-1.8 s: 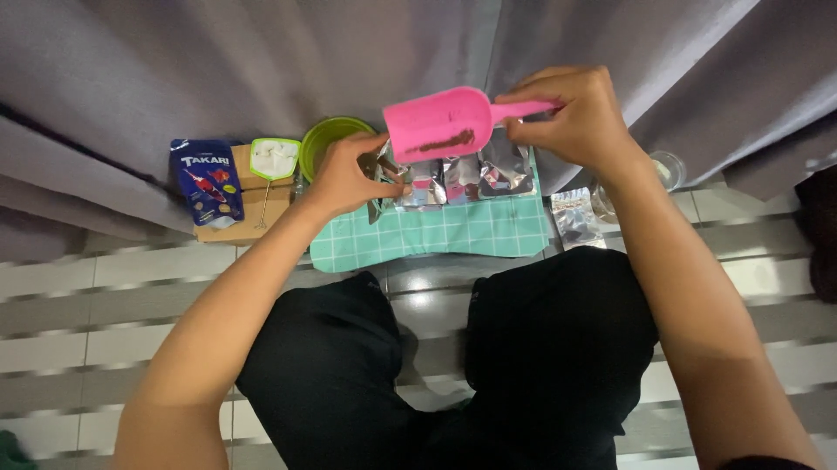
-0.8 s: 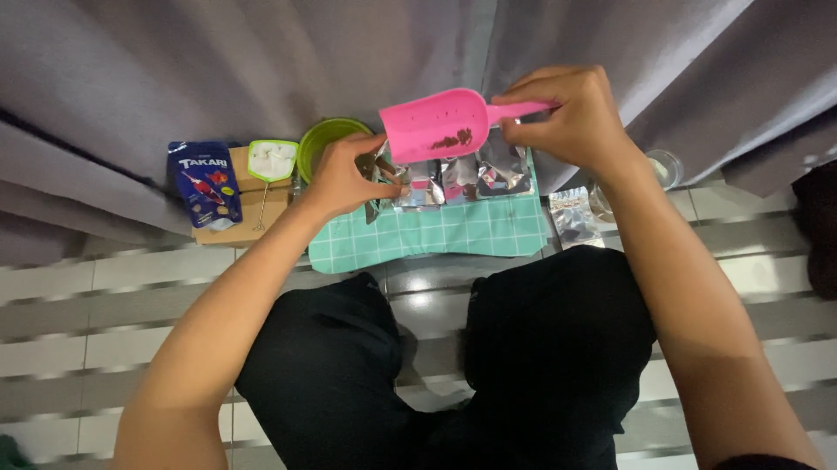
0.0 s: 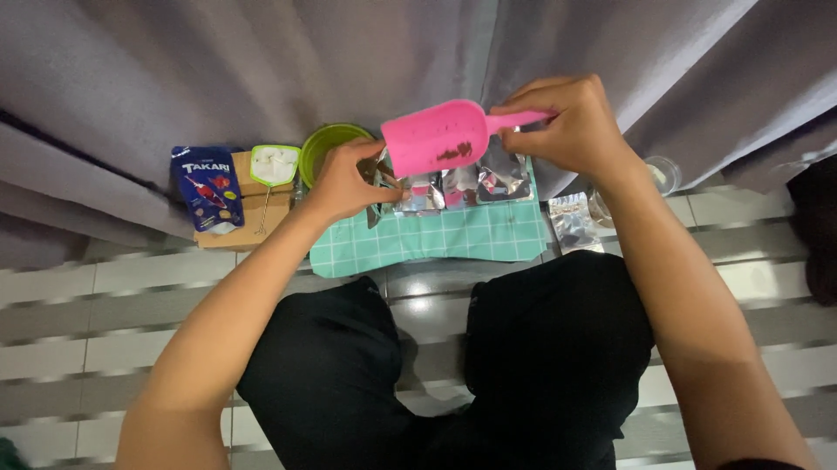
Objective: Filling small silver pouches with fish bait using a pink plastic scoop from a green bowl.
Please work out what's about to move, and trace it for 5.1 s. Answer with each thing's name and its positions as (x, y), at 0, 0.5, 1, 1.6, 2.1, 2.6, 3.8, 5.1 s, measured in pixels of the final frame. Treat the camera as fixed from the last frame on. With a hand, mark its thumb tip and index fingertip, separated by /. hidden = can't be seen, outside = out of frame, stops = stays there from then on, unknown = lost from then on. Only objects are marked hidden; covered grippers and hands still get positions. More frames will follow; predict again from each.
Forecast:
pink plastic scoop: (450, 134) (449, 134) (450, 129) (498, 91) (456, 115) (457, 120) hidden (367, 154)
small silver pouch: (375, 176) (374, 177) (375, 179) (368, 184) (377, 189) (392, 178) (423, 163) (445, 163)
left hand: (403, 196)/(395, 147) (402, 192)/(393, 147) (404, 195)/(400, 148) (367, 191)/(353, 137) (366, 186)/(356, 132) (379, 168)/(376, 123) (430, 157)/(425, 121) (428, 138)/(424, 139)
right hand: (503, 132)/(497, 106) (502, 133)/(497, 114) (501, 128)/(494, 112) (513, 103)/(508, 80) (469, 124)/(455, 111) (449, 129)/(440, 108) (444, 136)/(437, 103) (455, 135)/(456, 130)

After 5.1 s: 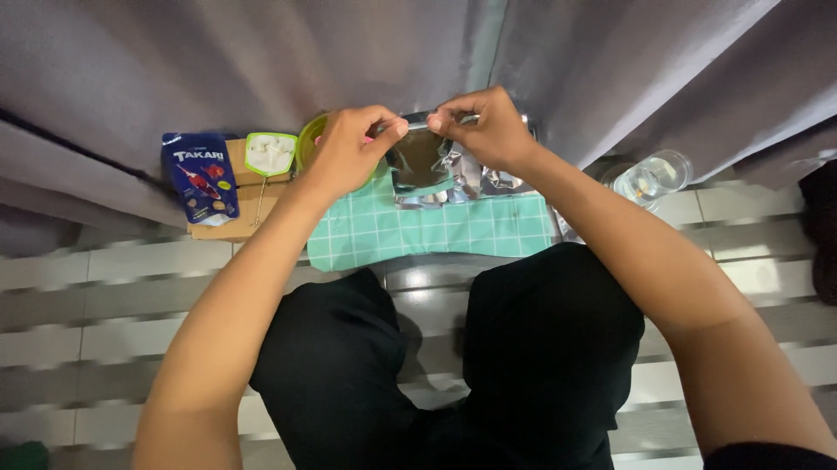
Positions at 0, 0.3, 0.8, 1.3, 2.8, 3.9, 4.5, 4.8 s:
small silver pouch: (420, 154) (423, 160) (426, 162) (421, 156) (446, 121) (466, 138) (437, 155) (432, 155)
left hand: (401, 129)/(399, 130) (403, 130)/(408, 136) (414, 130)/(409, 134) (409, 133)/(393, 142) (443, 124)/(433, 84) (405, 124)/(399, 98) (408, 169)/(416, 149) (412, 183)/(421, 163)
right hand: (430, 126)/(432, 121) (431, 127)/(432, 121) (426, 133)/(428, 127) (436, 128)/(440, 124) (460, 136)/(450, 131) (474, 138)/(473, 119) (446, 156)/(450, 148) (432, 157)/(444, 147)

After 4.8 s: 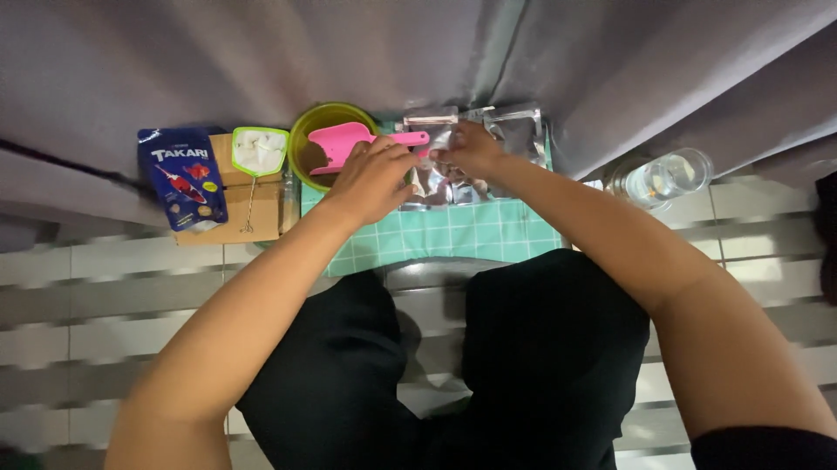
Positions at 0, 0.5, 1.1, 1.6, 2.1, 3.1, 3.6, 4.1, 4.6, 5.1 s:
small silver pouch: (587, 198) (587, 198) (587, 198) (587, 198) (587, 198) (587, 198) (587, 198) (582, 192) (611, 177) (616, 164)
left hand: (410, 188)/(420, 167) (418, 217)/(429, 179) (414, 227)/(423, 179) (418, 228)/(423, 176) (437, 213)/(437, 158) (627, 224)/(636, 189) (629, 218)/(620, 186) (611, 197)/(601, 170) (629, 169)/(625, 138) (639, 98)/(675, 88)
right hand: (433, 157)/(445, 145) (442, 162)/(440, 119) (430, 190)/(420, 143) (431, 190)/(422, 144) (448, 194)/(453, 136) (640, 217)/(654, 181) (620, 215)/(639, 186) (617, 205)/(630, 172) (653, 176)/(657, 176) (687, 152)/(682, 153)

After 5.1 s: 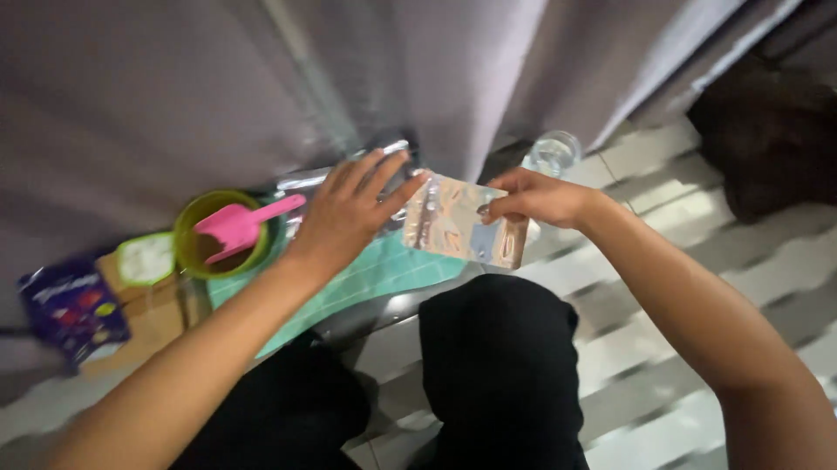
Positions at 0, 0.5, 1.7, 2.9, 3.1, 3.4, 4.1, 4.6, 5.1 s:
small silver pouch: (464, 221) (380, 220) (368, 214) (357, 191) (353, 181) (364, 193) (363, 198) (365, 203) (357, 201)
left hand: (395, 187)/(420, 173) (338, 241)/(334, 238) (350, 228)/(351, 230) (343, 220)/(351, 203) (346, 217)/(348, 202) (356, 220)/(351, 212) (353, 226)/(352, 218) (357, 223)/(356, 222) (354, 229)/(351, 230)
right hand: (489, 218)/(485, 220) (379, 217)/(371, 205) (368, 226)/(358, 217) (340, 213)/(353, 212) (349, 213)/(350, 209) (362, 210)/(367, 212) (372, 215)/(375, 217) (376, 223)/(370, 226) (366, 224)/(373, 213)

